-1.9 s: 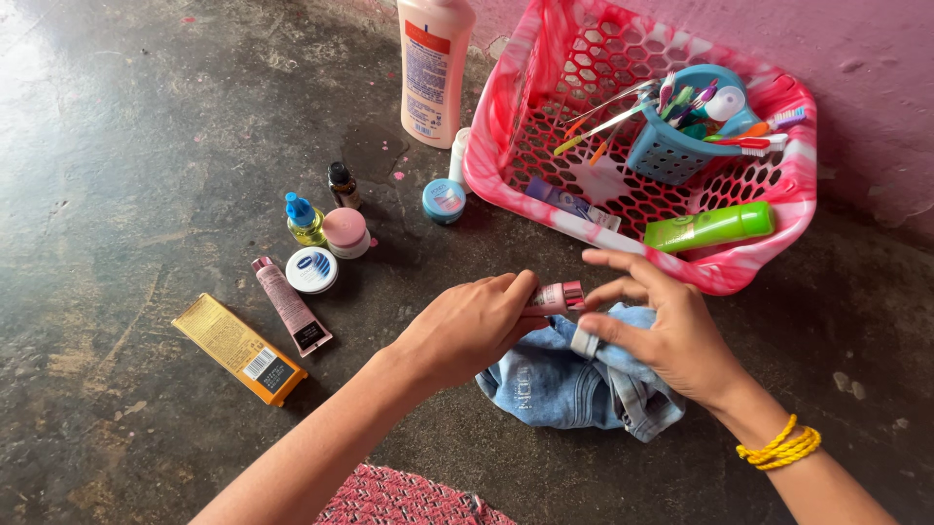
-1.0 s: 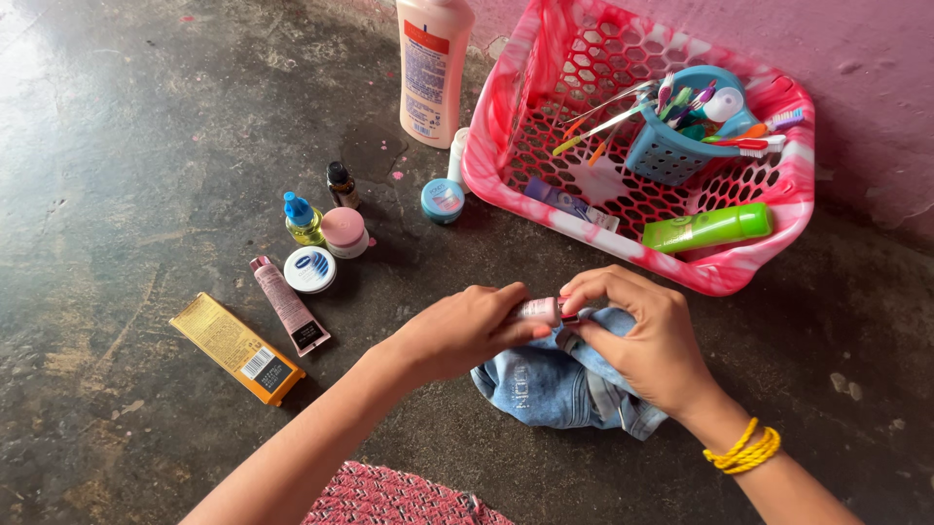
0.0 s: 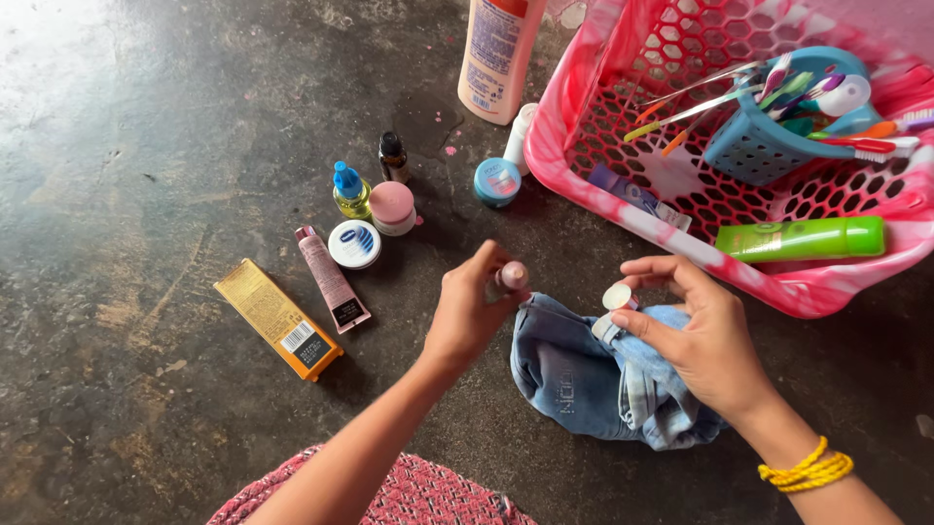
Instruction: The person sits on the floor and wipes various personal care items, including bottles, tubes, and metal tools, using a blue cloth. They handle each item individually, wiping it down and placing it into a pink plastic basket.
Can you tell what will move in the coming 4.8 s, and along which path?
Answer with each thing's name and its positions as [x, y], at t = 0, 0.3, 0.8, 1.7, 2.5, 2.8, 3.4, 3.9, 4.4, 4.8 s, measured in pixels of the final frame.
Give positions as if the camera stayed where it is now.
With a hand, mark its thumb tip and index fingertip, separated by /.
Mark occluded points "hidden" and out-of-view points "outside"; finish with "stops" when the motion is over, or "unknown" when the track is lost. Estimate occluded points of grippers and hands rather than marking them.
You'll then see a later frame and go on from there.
pink cosmetic tube: [509, 279] [513, 265] [567, 266] [631, 313] [638, 310] [641, 316] [641, 321] [617, 336] [619, 344] [632, 337]
small shiny tube cap: [619, 298] [623, 289] [639, 288] [672, 306] [680, 298] [684, 308] [685, 313] [665, 333] [666, 342] [663, 329]
blue denim cloth: [613, 375] [616, 371] [623, 382] [632, 405] [631, 399] [637, 403] [636, 408] [632, 419] [648, 428] [645, 419]
left hand: [530, 295]/[509, 268] [539, 284]/[511, 257] [580, 299]/[547, 274] [626, 352]/[616, 298] [645, 353]/[624, 292] [658, 361]/[637, 298] [654, 369]/[643, 301] [624, 380]/[609, 315] [629, 387]/[610, 326] [607, 358]/[620, 311]
right hand: [615, 319]/[625, 273] [621, 310]/[645, 291] [641, 310]/[646, 288] [681, 310]/[658, 287] [718, 267]/[685, 304] [701, 300]/[672, 299] [705, 295]/[681, 290] [674, 352]/[659, 310] [665, 368]/[654, 331] [678, 323]/[655, 343]

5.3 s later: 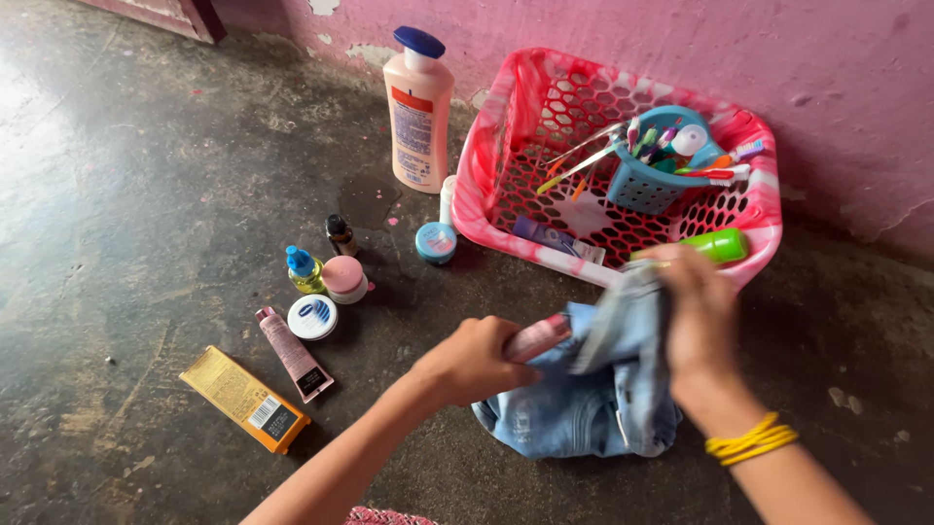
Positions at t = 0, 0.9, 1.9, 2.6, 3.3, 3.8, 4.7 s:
pink cosmetic tube: [531, 341] [541, 333] [541, 357] [543, 356] [509, 295] [508, 374] [479, 302]
small shiny tube cap: [559, 325] hidden hidden hidden [525, 278] [508, 278] [475, 278]
blue denim cloth: [598, 372] [573, 398] [563, 398] [553, 402] [572, 392] [550, 392] [554, 383]
left hand: [538, 379]/[525, 354] [535, 349]/[525, 332] [549, 385]/[525, 381] [551, 405]/[541, 388] [499, 324]/[480, 301] [528, 344]/[508, 307] [471, 291]/[509, 308]
right hand: [662, 254]/[636, 264] [569, 281]/[566, 317] [575, 301]/[562, 329] [581, 299]/[565, 324] [633, 288]/[603, 307] [529, 306]/[536, 287] [498, 370]/[488, 340]

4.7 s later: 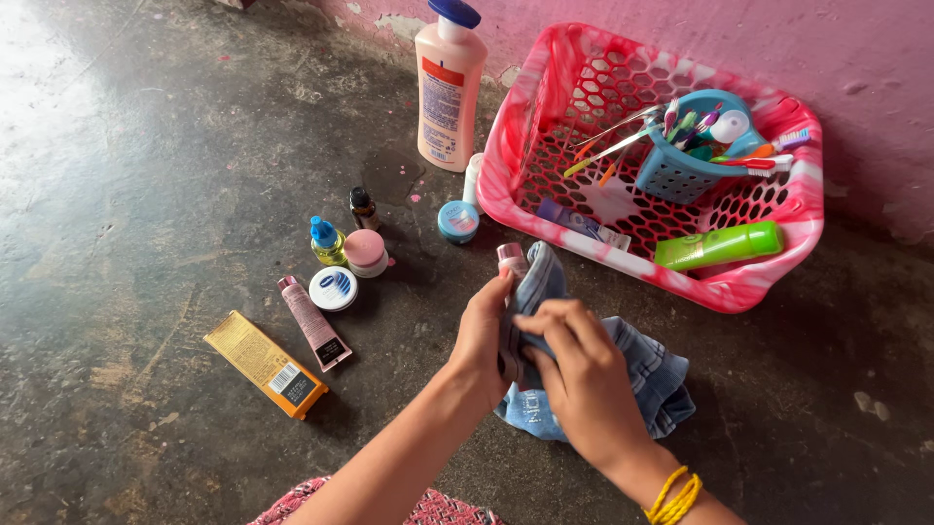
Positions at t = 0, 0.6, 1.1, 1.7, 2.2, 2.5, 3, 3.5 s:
pink cosmetic tube: [512, 280] [501, 295] [552, 298] [534, 282] [559, 313] [543, 262] [556, 211] [615, 201]
small shiny tube cap: [509, 255] [482, 248] [555, 271] [525, 232] [559, 270] [534, 189] [534, 165] [572, 182]
blue denim cloth: [591, 365] [589, 379] [584, 367] [572, 378] [583, 376] [584, 377] [638, 333] [645, 311]
left hand: [504, 268]/[543, 288] [506, 271]/[498, 268] [533, 275]/[568, 302] [519, 250]/[540, 239] [548, 287]/[576, 290] [524, 205]/[546, 202] [541, 191]/[543, 173] [589, 205]/[578, 181]
right hand: [531, 348]/[523, 318] [535, 380]/[535, 356] [561, 347]/[566, 321] [554, 349]/[557, 331] [591, 343]/[599, 327] [592, 351]/[578, 341] [604, 354]/[603, 352] [617, 241]/[644, 191]

